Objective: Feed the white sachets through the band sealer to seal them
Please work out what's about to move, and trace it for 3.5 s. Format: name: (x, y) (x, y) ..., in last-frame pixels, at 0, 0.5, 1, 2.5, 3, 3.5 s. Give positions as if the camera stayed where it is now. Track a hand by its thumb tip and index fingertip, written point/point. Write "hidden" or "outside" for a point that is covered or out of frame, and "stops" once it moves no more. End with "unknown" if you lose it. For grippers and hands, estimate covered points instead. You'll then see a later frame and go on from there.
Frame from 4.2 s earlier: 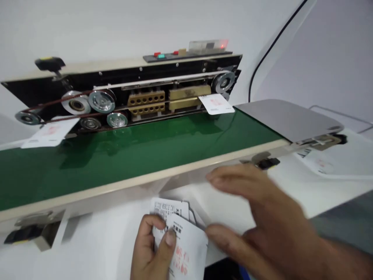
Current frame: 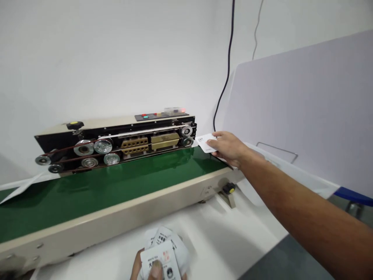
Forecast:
stack of white sachets: hidden hidden (148, 253) hidden hidden (143, 244)
white printed sachet: (206, 143) (193, 140) (173, 152) stops
white printed sachet: hidden hidden (150, 268) (204, 142) (191, 142) (60, 174)
right hand: (206, 139)/(207, 136) (191, 137)/(192, 134) unknown

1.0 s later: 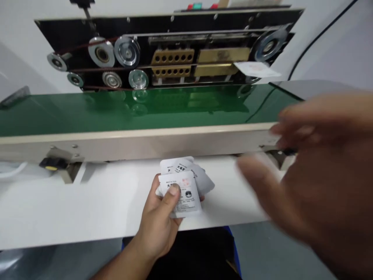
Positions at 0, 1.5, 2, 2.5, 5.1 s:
stack of white sachets: (182, 185) hidden hidden (175, 176) hidden
white printed sachet: (180, 194) (320, 66) (274, 73) (82, 77) (82, 77)
white printed sachet: hidden hidden hidden (186, 193) (320, 62)

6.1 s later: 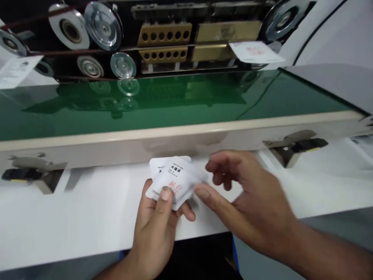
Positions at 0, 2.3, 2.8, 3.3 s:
stack of white sachets: (172, 179) hidden hidden (183, 193)
white printed sachet: (178, 181) (316, 46) (291, 51) (283, 28)
right hand: (206, 178)/(222, 160) (353, 7)/(351, 13) (318, 15)/(311, 29) (288, 118)/(305, 109)

